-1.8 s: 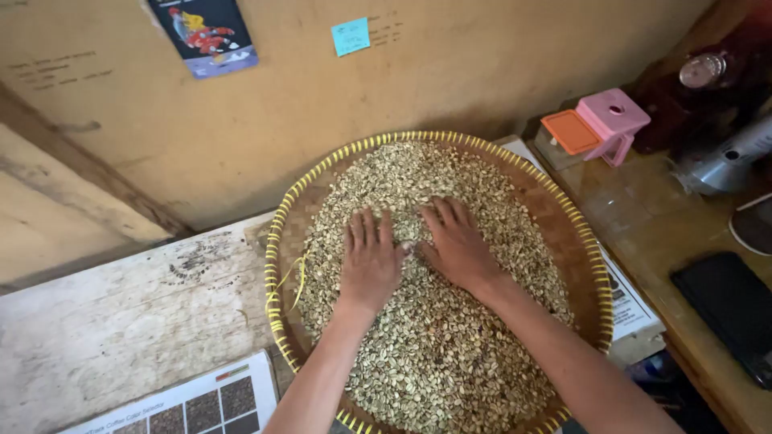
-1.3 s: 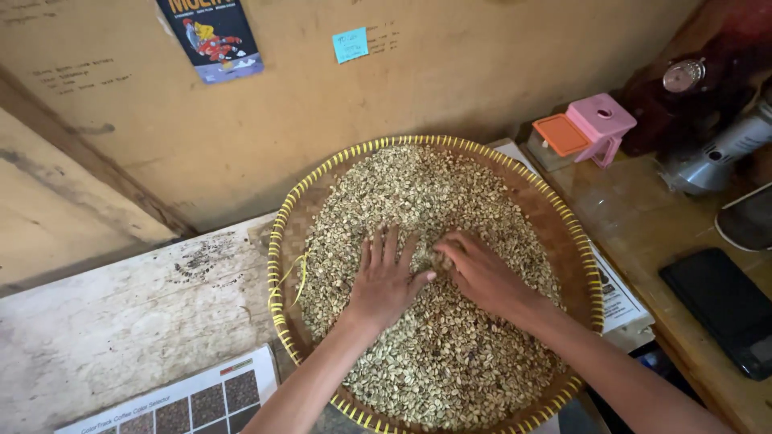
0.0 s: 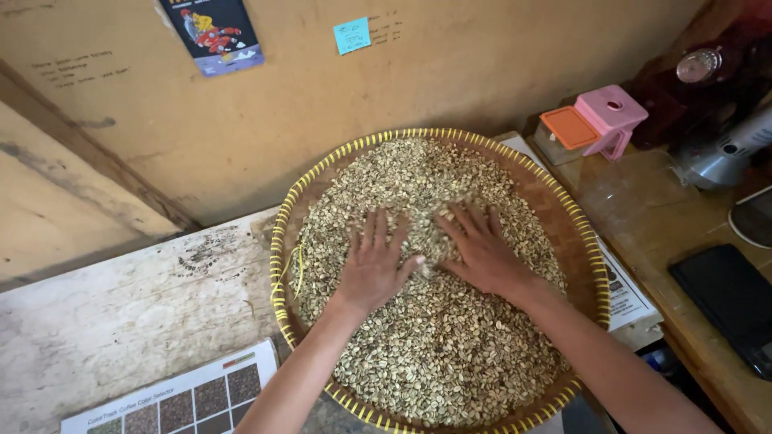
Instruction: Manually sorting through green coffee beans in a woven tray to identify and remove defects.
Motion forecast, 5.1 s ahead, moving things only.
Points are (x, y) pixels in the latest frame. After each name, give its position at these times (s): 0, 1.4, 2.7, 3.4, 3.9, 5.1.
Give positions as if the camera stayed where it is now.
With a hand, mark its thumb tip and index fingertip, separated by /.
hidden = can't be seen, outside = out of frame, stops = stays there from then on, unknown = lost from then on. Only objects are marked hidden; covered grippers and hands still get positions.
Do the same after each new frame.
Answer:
left hand: (424, 255)/(407, 217) (420, 252)/(402, 214) (370, 218)/(347, 195) (438, 271)/(402, 214) (402, 246)/(405, 227) (433, 272)/(439, 242)
right hand: (439, 258)/(428, 213) (449, 234)/(430, 202) (409, 348)/(378, 279) (451, 237)/(436, 212) (449, 216)/(453, 184) (452, 219)/(476, 182)

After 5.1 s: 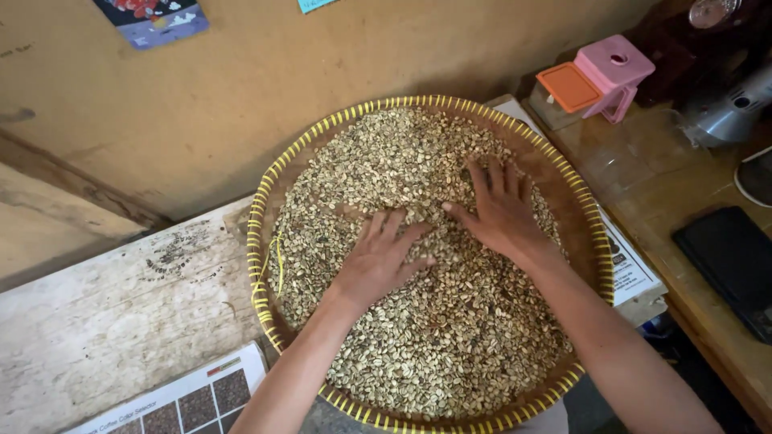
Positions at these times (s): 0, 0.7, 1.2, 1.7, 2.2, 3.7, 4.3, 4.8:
left hand: (427, 264)/(431, 230) (362, 213)/(349, 184) (373, 205)/(354, 186) (423, 254)/(406, 216) (373, 232)/(397, 220) (397, 223)/(403, 222) (409, 231)/(397, 233) (362, 226)/(374, 222)
right hand: (445, 203)/(470, 159) (414, 327)/(399, 220) (400, 287)/(382, 243) (450, 232)/(428, 205) (440, 315)/(430, 265) (450, 219)/(432, 200) (408, 279)/(410, 242) (443, 226)/(428, 215)

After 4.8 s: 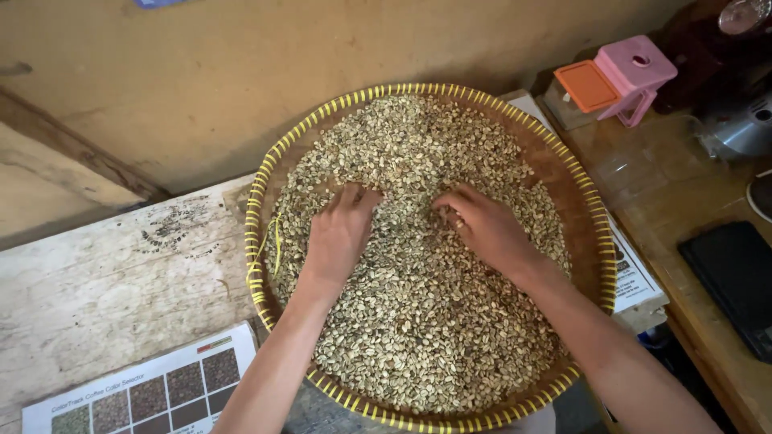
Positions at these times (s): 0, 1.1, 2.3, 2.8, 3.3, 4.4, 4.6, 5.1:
left hand: (365, 213)/(377, 210) (399, 227)/(399, 224) (407, 237)/(410, 229) (409, 229)/(408, 223) (385, 216)/(382, 225) (399, 225)/(399, 220) stops
right hand: (448, 218)/(433, 206) (425, 245)/(429, 238) (424, 231)/(422, 225) (430, 225)/(427, 221) (437, 228)/(435, 226) (439, 222)/(440, 213) (440, 225)/(438, 217) (433, 245)/(432, 239)

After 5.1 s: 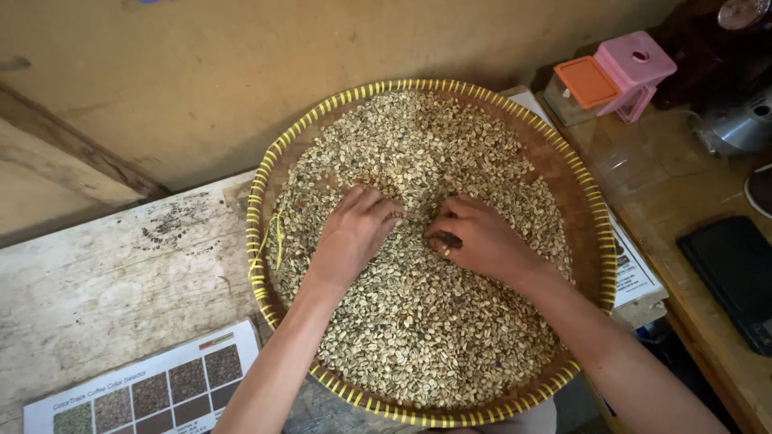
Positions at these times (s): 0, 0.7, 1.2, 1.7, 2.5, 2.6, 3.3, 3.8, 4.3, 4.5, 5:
left hand: (400, 225)/(403, 217) (398, 221)/(400, 216) (400, 223)/(402, 221) (403, 214)/(407, 213) (399, 211)/(402, 196) (400, 216)/(407, 207) (411, 220)/(412, 218) (407, 210)/(406, 210) (408, 212)/(404, 210) (404, 213)/(406, 210) (410, 224)/(411, 226)
right hand: (435, 242)/(434, 236) (441, 229)/(441, 222) (450, 198)/(445, 191) (417, 209)/(412, 202) (427, 193)/(426, 202) (442, 183)/(443, 193) (447, 181)/(449, 191) (433, 197)/(420, 201) (425, 200)/(411, 201) (430, 199)/(419, 195) (433, 201)/(425, 197)

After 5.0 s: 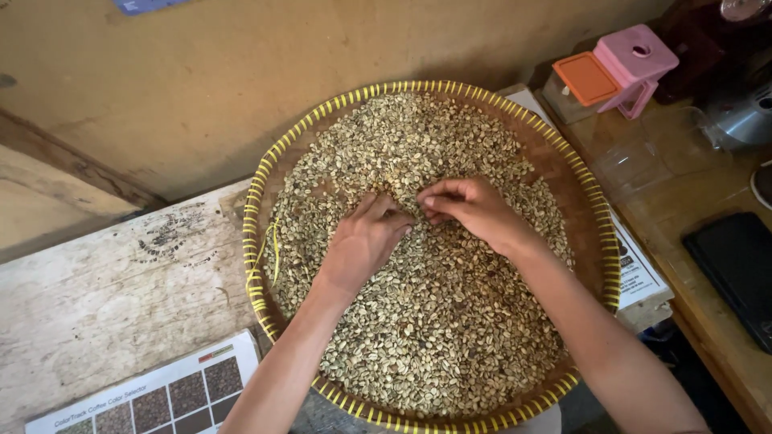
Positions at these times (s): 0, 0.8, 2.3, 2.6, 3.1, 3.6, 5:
left hand: (407, 231)/(408, 232) (399, 229)/(399, 226) (397, 226)/(399, 223) (397, 225)/(399, 223) (395, 218)/(405, 216) (404, 225)/(412, 227) (396, 232)/(398, 231)
right hand: (429, 208)/(422, 202) (437, 206)/(419, 208) (411, 244)/(409, 236) (412, 233)/(408, 229) (429, 210)/(421, 222) (424, 212)/(412, 219) (441, 230)/(437, 225)

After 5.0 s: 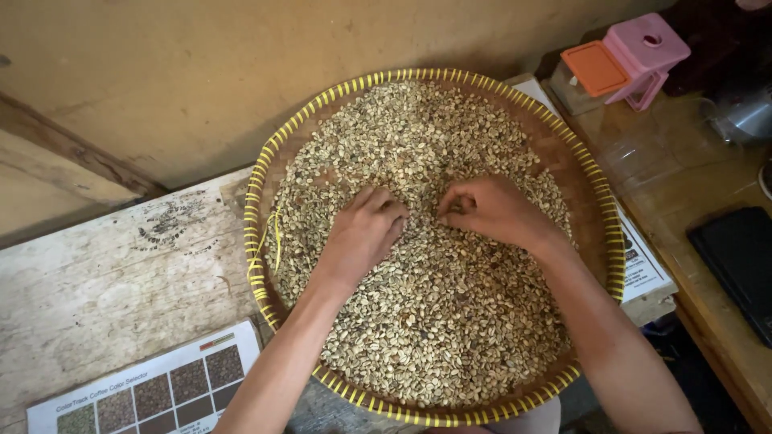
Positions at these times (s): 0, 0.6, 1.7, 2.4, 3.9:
left hand: (400, 223)/(402, 221) (401, 221)/(402, 216) (415, 232)/(413, 223) (419, 237)/(421, 230) (422, 237)/(409, 240)
right hand: (446, 220)/(442, 216) (443, 203)/(441, 197) (458, 231)/(455, 218) (461, 248)/(453, 229) (463, 238)/(458, 233)

